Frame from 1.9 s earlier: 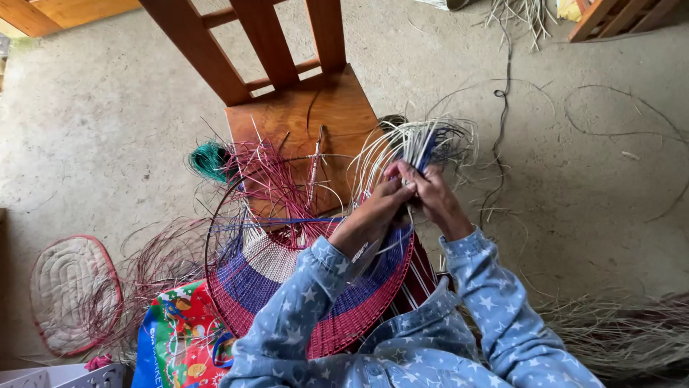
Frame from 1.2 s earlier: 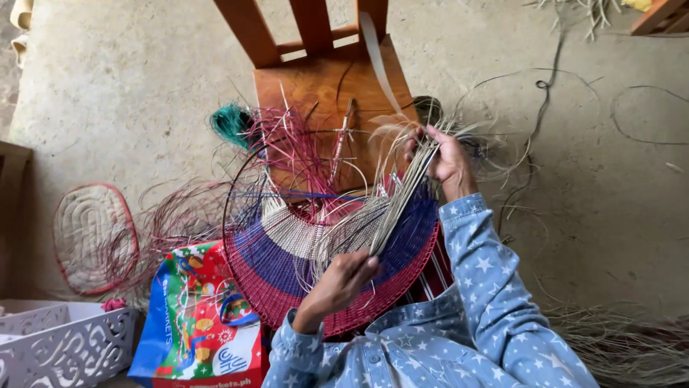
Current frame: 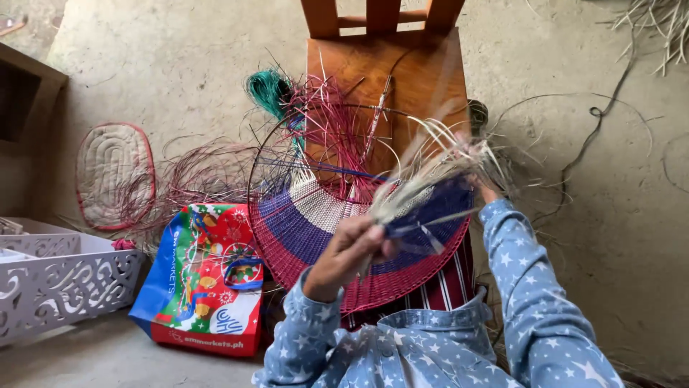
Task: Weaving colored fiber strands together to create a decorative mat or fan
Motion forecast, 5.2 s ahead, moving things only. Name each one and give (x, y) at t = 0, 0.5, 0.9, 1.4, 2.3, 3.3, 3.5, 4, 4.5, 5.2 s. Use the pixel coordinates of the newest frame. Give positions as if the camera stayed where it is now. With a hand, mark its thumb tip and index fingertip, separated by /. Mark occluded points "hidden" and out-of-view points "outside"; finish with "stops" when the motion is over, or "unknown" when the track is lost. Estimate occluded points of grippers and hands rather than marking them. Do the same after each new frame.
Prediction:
striped woven fan on a hoop: (355, 221) (343, 226) (346, 228) (348, 233) (348, 236) (346, 244) (354, 246) (341, 241) stops
bunch of cream and blue fiber strands: (404, 196) (413, 134) (476, 187) (314, 276) (320, 285) (325, 300) (332, 282) stops
left hand: (391, 224)/(400, 249) (408, 163)/(422, 177) (451, 228)/(446, 231) (272, 283)/(281, 289) (188, 352)/(140, 383) (260, 277)/(244, 269) (281, 243)/(249, 227) (426, 286)/(392, 223) (426, 280)/(393, 225) (439, 274)/(450, 251)
right hand: (485, 159)/(468, 128) (473, 211)/(479, 173) (492, 145)/(476, 147) (586, 105)/(529, 111) (432, 179)/(427, 168) (330, 274)/(340, 263) (403, 245)/(402, 231) (458, 233)/(462, 230) (500, 195)/(493, 201) (465, 230)/(465, 228)

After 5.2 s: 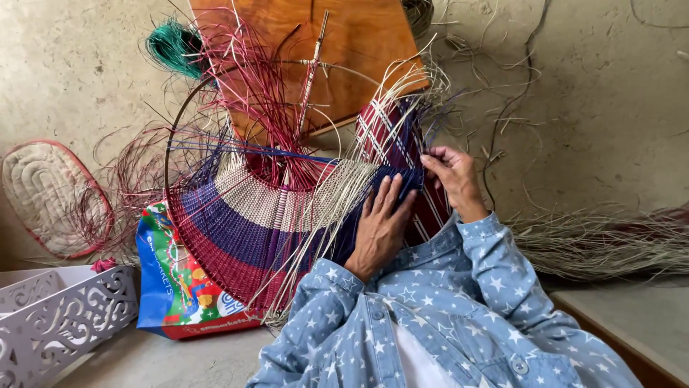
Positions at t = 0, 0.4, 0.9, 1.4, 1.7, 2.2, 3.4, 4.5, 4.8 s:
striped woven fan on a hoop: (293, 212) (291, 211) (294, 206) (288, 204) (290, 201) (287, 193) (305, 181) stops
left hand: (408, 217)/(413, 190) (418, 231)/(403, 191) (413, 232)/(405, 192) (410, 229)/(400, 191) (415, 236)/(414, 199) (440, 154)/(435, 153) (425, 107)/(420, 117) (427, 141)/(429, 141) (426, 139)/(424, 141)
right hand: (426, 157)/(427, 153) (416, 169)/(419, 162) (441, 113)/(448, 116) unknown

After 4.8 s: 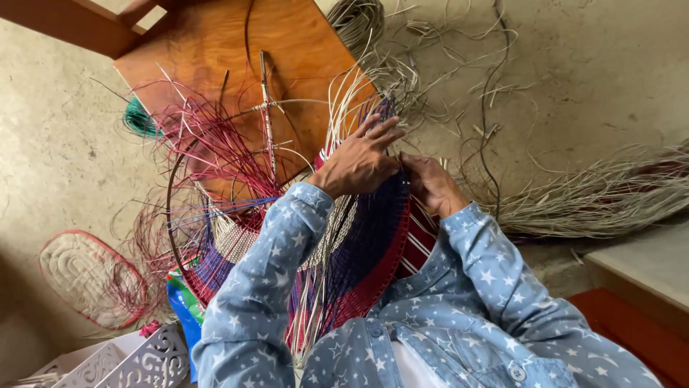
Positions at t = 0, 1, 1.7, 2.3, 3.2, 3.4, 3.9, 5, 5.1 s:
striped woven fan on a hoop: (289, 237) (288, 233) (276, 236) (277, 236) (276, 237) (276, 236) (273, 238) (276, 234) (277, 234)
left hand: (396, 169)/(396, 169) (398, 163)/(392, 158) (387, 178)/(384, 163) (379, 163)/(371, 150) (392, 159)/(381, 160) (388, 171)/(382, 164) (384, 177)/(375, 157) (377, 154)/(377, 152) (381, 164)/(378, 157)
right hand: (397, 157)/(392, 159) (389, 155)/(389, 164) (391, 177)/(385, 167) (394, 175)/(393, 176) (502, 63)/(490, 75) (364, 209)/(352, 192) (394, 146)/(398, 156) (327, 169)/(328, 171) (358, 128)/(353, 130)

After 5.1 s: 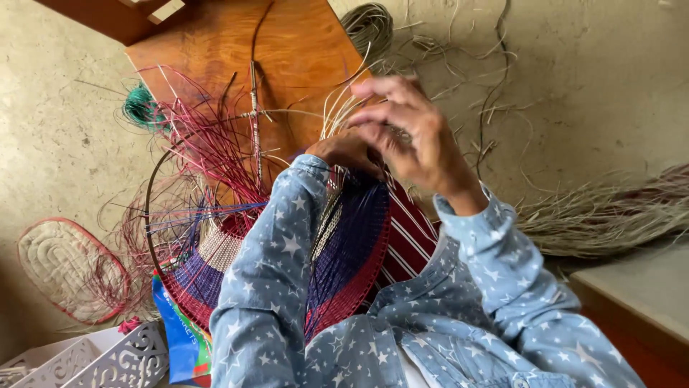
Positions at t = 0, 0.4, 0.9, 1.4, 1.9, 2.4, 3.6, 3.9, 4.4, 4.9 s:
striped woven fan on a hoop: (269, 237) (269, 239) (271, 238) (272, 239) (267, 238) (268, 239) (286, 242) (290, 237) (286, 247) (295, 245)
left hand: (377, 172)/(374, 165) (385, 176)/(370, 150) (376, 157)/(372, 144) (385, 160)/(377, 156) (375, 167)/(370, 157) (380, 172)/(371, 153) (387, 186)/(392, 175) (392, 184)/(393, 177) (388, 177)/(384, 191) (382, 168)/(388, 181)
right hand: (362, 138)/(356, 139) (383, 183)/(382, 176) (392, 170)/(392, 181) (465, 94)/(452, 100) (346, 197)/(352, 196) (389, 155)/(390, 161) (501, 58)/(495, 82) (365, 212)/(354, 209) outside (405, 193)/(405, 170)

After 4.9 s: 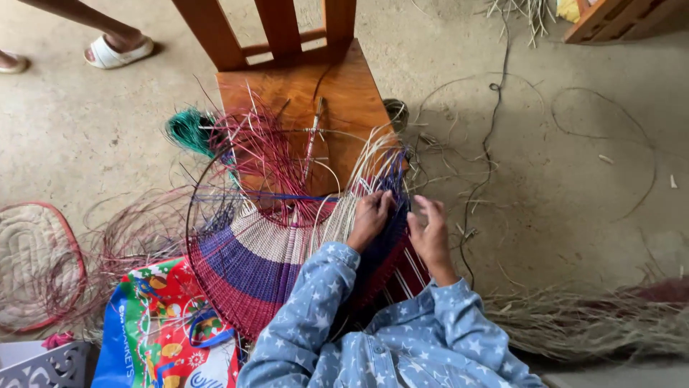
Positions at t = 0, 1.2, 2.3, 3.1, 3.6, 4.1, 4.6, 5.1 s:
striped woven fan on a hoop: (298, 242) (302, 242) (301, 246) (306, 254) (308, 251) (307, 253) (306, 256) (311, 267)
bunch of cream and blue fiber strands: (338, 224) (338, 224) (338, 224) (338, 224) (338, 224) (338, 224) (344, 291) (363, 308)
left hand: (391, 193)/(391, 207) (327, 182)/(325, 184) (325, 212)/(323, 214) (274, 201)/(268, 202) (223, 211)/(219, 214) (197, 231)/(193, 232) (184, 249)/(179, 253) (199, 287)/(192, 291)
right hand: (404, 217)/(408, 199) (406, 226)/(412, 192) (405, 219)/(412, 188) (406, 220)/(409, 186) (408, 216)/(410, 185) (419, 199)/(427, 180) (344, 261)/(333, 257) (356, 267)/(350, 264)

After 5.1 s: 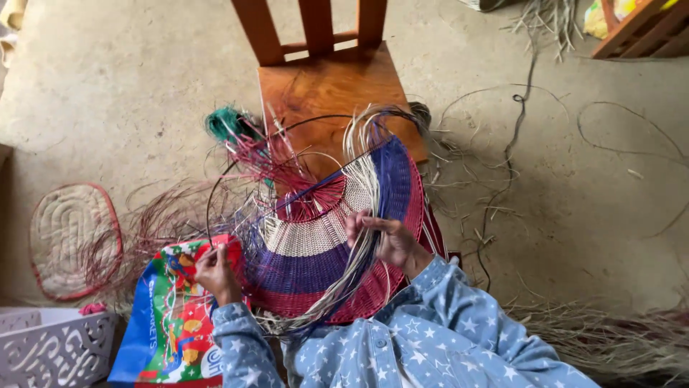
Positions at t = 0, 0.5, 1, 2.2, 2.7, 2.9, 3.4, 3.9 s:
striped woven fan on a hoop: (323, 230) (320, 230) (325, 231) (323, 223) (347, 223) (358, 219) (341, 216) (345, 217)
bunch of cream and blue fiber strands: (364, 242) (487, 204) (492, 235) (366, 176) stops
left hand: (223, 241)/(216, 245) (223, 246)/(219, 251) (230, 244)/(228, 250) (220, 239)/(219, 243) (235, 250)/(238, 252) (248, 252)/(251, 253) (266, 250)/(267, 248) (271, 250)/(273, 249)
right hand: (363, 221)/(357, 219) (480, 207)/(478, 196) (579, 298)/(575, 298) (306, 269)/(307, 262) (296, 250)/(291, 245) (271, 248)/(267, 247) (257, 244)/(250, 245) (253, 247)/(255, 246)

